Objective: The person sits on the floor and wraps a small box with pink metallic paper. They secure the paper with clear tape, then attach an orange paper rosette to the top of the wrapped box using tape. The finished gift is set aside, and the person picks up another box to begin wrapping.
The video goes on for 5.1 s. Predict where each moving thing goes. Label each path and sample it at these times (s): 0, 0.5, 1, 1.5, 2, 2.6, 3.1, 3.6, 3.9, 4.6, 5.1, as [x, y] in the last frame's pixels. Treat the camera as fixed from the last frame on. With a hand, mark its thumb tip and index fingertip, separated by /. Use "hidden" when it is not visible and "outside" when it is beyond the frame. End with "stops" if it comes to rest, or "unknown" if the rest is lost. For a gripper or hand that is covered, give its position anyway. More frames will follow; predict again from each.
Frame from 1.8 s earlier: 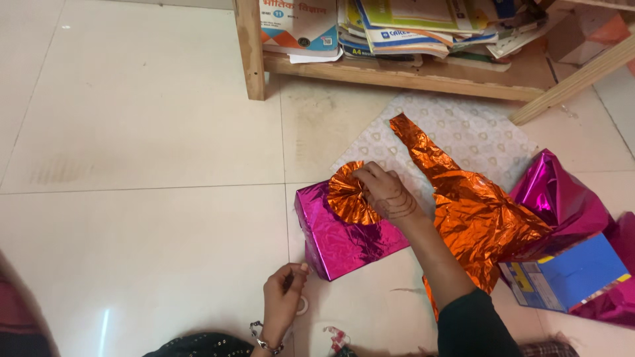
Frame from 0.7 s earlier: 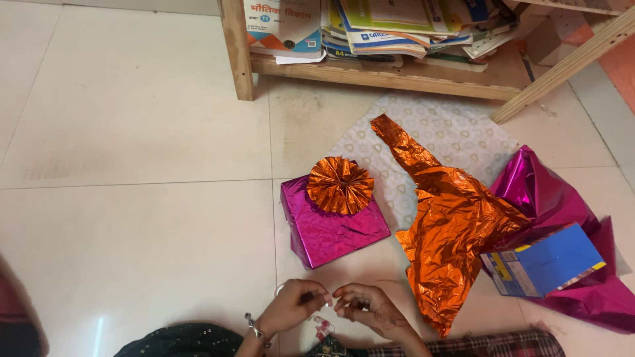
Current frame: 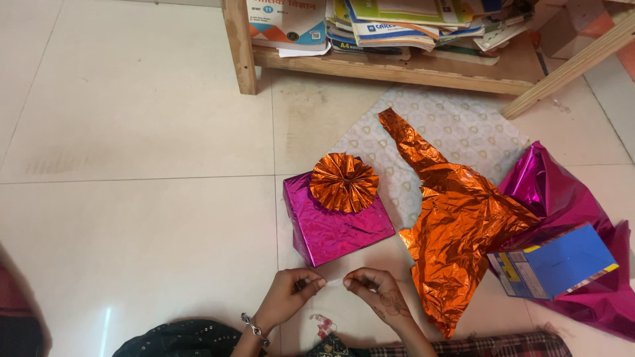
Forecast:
piece of clear tape: [334, 283] [332, 278] [346, 273] [350, 188] [348, 182] [348, 181] stops
left hand: [322, 284]/[322, 284] [322, 283]/[327, 286] [325, 284]/[330, 283] [338, 208]/[339, 207] [348, 204]/[347, 204] [340, 193]/[341, 192] [333, 193]/[335, 192] [331, 197]/[332, 200] stops
right hand: [347, 284]/[345, 284] [361, 273]/[358, 272] [367, 263]/[367, 259] [372, 171]/[370, 169] [359, 168]/[358, 163] [362, 172]/[360, 168] [352, 170]/[356, 166] [350, 175]/[351, 171] [350, 174]/[351, 171] [349, 178]/[352, 169] [354, 168]/[355, 162]

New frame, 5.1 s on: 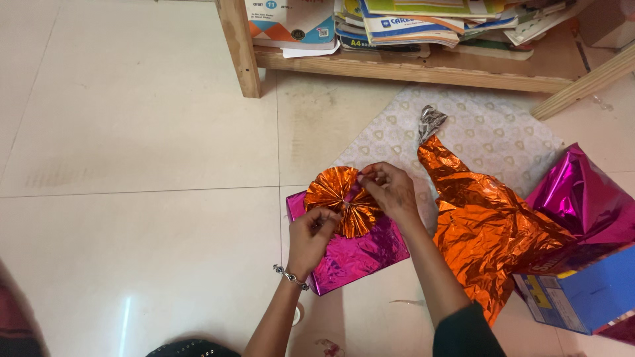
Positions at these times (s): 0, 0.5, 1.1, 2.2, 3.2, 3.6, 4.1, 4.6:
right hand: [360, 182]/[362, 175] [348, 214]/[356, 186] [352, 205]/[357, 192] [346, 233]/[356, 216] [340, 224]/[345, 209] [339, 220]/[342, 209] [349, 218]/[351, 209] [349, 203]/[352, 194]

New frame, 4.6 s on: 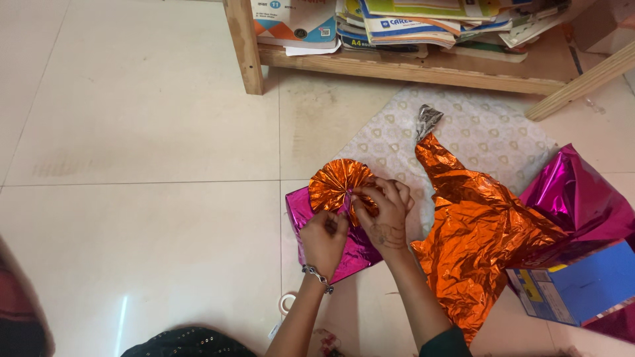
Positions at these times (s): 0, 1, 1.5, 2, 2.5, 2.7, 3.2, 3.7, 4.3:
right hand: [353, 200]/[356, 191] [352, 201]/[357, 192] [353, 206]/[355, 190] [348, 207]/[353, 185] [350, 204]/[356, 177] [348, 205]/[358, 172] [348, 203]/[358, 173] [354, 204]/[366, 177] [354, 206]/[363, 187]

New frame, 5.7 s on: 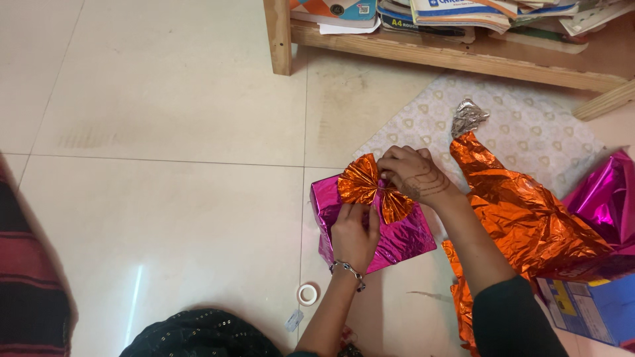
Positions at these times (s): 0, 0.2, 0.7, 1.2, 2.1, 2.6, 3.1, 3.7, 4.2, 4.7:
right hand: [388, 179]/[380, 171] [391, 178]/[383, 170] [395, 174]/[388, 168] [388, 169]/[381, 160] [393, 158]/[399, 152] [405, 185]/[397, 172] [407, 187]/[394, 173] [400, 185]/[391, 173] [377, 200]/[389, 174] [401, 203]/[415, 186]

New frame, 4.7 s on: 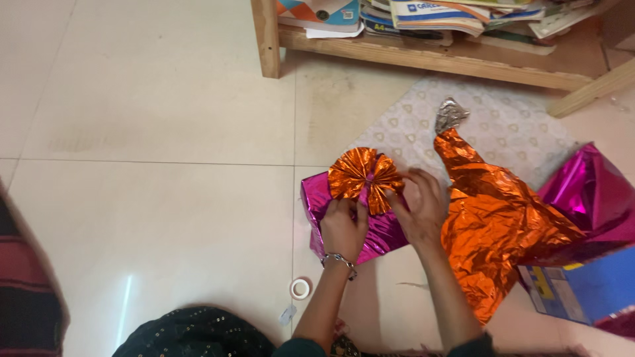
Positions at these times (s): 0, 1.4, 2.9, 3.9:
orange foil rosette: [366, 179] [366, 186] [362, 186] [354, 176]
left hand: [360, 203]/[355, 209] [352, 231]/[347, 234] [352, 235]/[349, 238] [363, 234]/[357, 239]
right hand: [390, 194]/[403, 177] [386, 232]/[382, 219] [364, 209]/[364, 197] [352, 195]/[355, 185]

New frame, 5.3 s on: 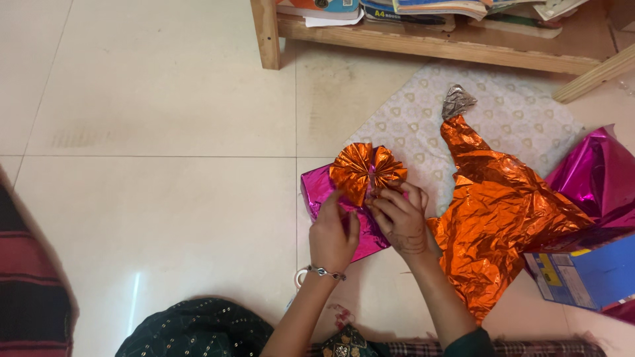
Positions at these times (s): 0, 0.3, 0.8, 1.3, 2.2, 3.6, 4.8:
left hand: [352, 213]/[341, 192] [353, 203]/[351, 195] [341, 183]/[339, 182] [343, 186]/[340, 183] [345, 188]/[341, 186] [289, 303]/[300, 293] [293, 301]/[302, 289]

